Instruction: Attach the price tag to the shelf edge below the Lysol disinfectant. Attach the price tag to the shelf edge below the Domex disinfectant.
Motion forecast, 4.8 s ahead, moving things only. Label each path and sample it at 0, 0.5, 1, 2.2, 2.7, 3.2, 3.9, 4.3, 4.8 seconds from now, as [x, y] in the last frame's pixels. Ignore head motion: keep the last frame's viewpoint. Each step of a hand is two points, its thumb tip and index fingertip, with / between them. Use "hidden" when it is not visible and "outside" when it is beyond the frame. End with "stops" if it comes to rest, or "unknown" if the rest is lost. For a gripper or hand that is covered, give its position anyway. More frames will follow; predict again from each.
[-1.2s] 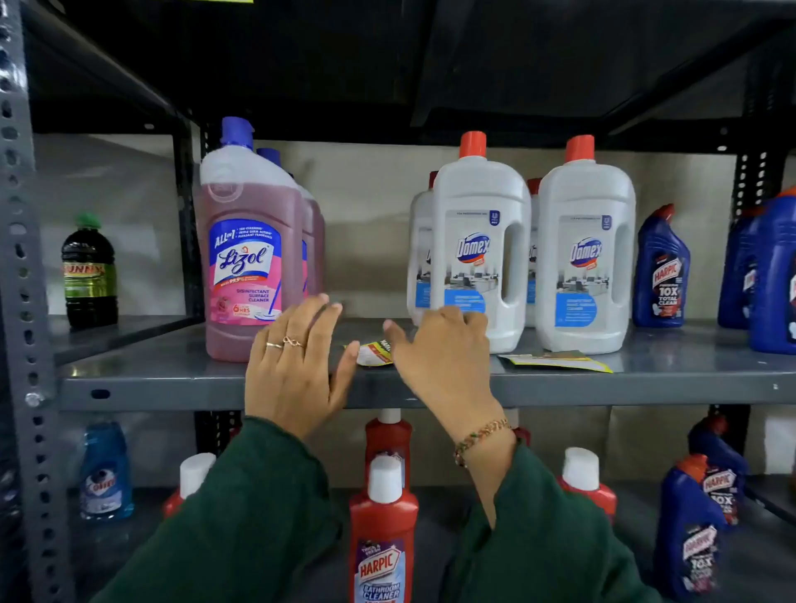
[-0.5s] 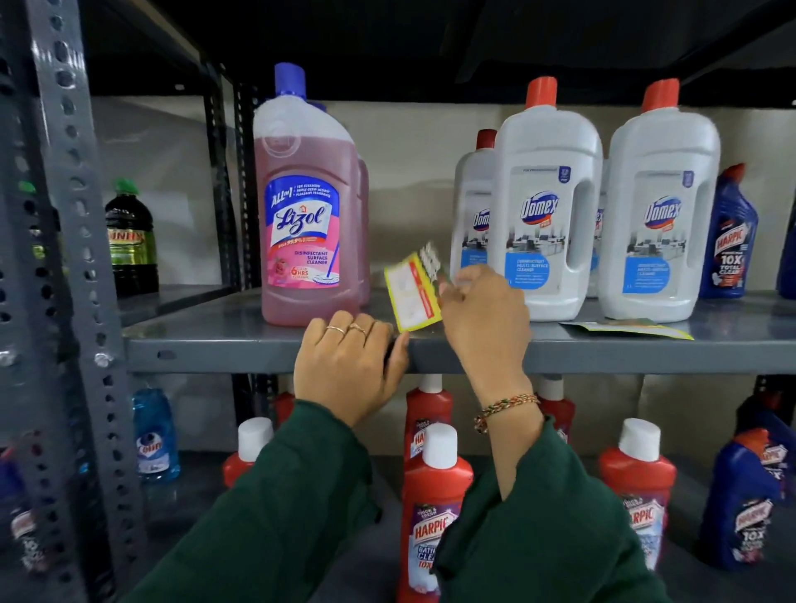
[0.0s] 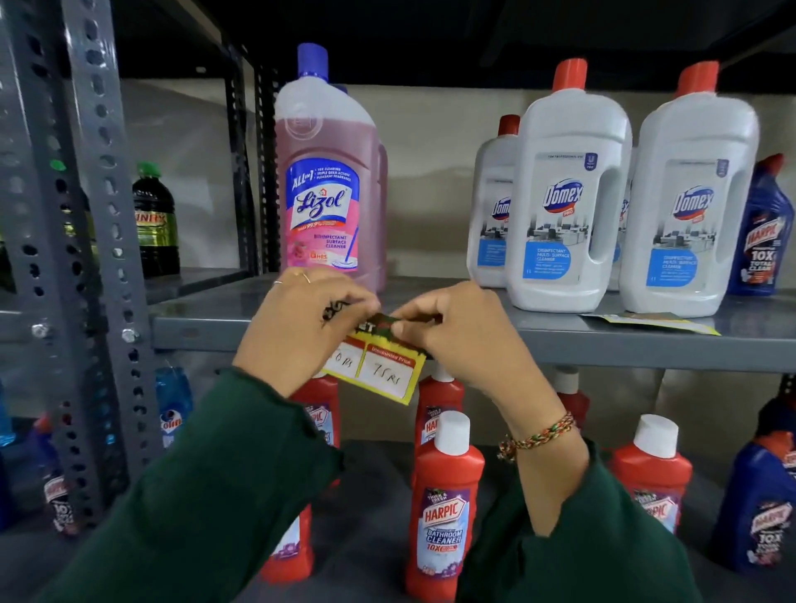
yellow and green price tag (150/75 Rs): [374, 359] [344, 380] [344, 378] [340, 365] [364, 367] stops
yellow and green price tag (200/160 Rs): [653, 323] [653, 323] [653, 323] [653, 323] [653, 323] [617, 323] [688, 319] [677, 394] [669, 391]
left hand: [374, 302]/[375, 294] [332, 343]/[321, 345] [326, 340]/[322, 345] [316, 320]/[340, 309] [347, 301]/[379, 278] [600, 323]/[568, 347] [625, 304]/[587, 291] [682, 354]/[644, 364] [654, 348]/[634, 353]
right hand: [394, 326]/[386, 321] [362, 341]/[375, 339] [355, 339]/[379, 342] [377, 322]/[389, 311] [442, 313]/[423, 300] [656, 309]/[696, 302] [709, 312]/[733, 266] [701, 364]/[687, 358] [680, 347]/[691, 354]

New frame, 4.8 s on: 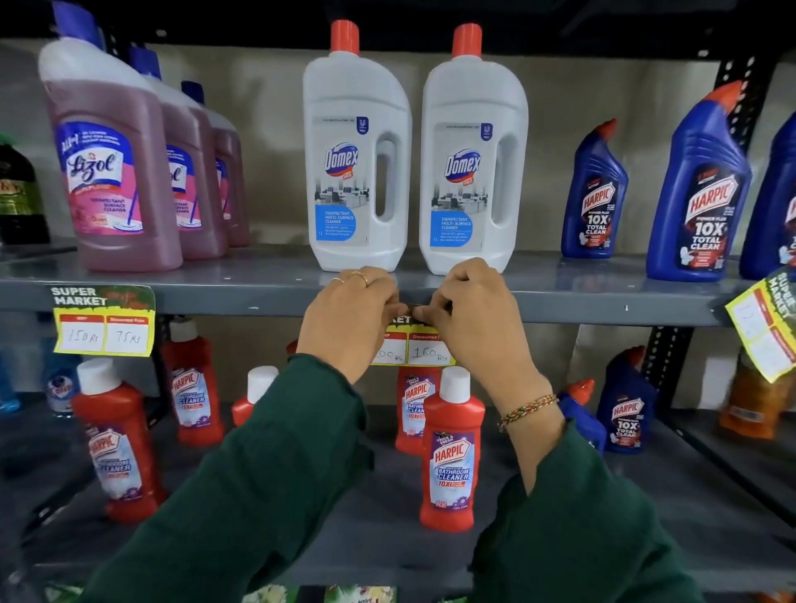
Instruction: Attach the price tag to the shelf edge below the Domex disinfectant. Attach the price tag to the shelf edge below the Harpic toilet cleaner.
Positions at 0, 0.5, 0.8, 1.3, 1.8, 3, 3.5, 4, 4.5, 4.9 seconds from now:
yellow and green price tag (200/160 Rs): [413, 339] [414, 328] [410, 326] stops
yellow and green price tag (120/100 Rs): [766, 323] [766, 323] [766, 323] [766, 323] [766, 323] [756, 306] [778, 331] outside outside outside
left hand: [401, 301]/[384, 306] [399, 279]/[387, 291] [402, 286]/[389, 267] [356, 284]/[380, 261] [341, 289]/[379, 266] [697, 298]/[667, 304] [716, 289]/[683, 283] [787, 307]/[759, 305] [771, 295]/[762, 286] [769, 290]/[768, 243]
right hand: [419, 299]/[437, 306] [414, 284]/[432, 302] [413, 283]/[446, 268] [459, 285]/[460, 251] [460, 283]/[461, 256] [769, 309]/outside outside outside/[789, 296] outside outside

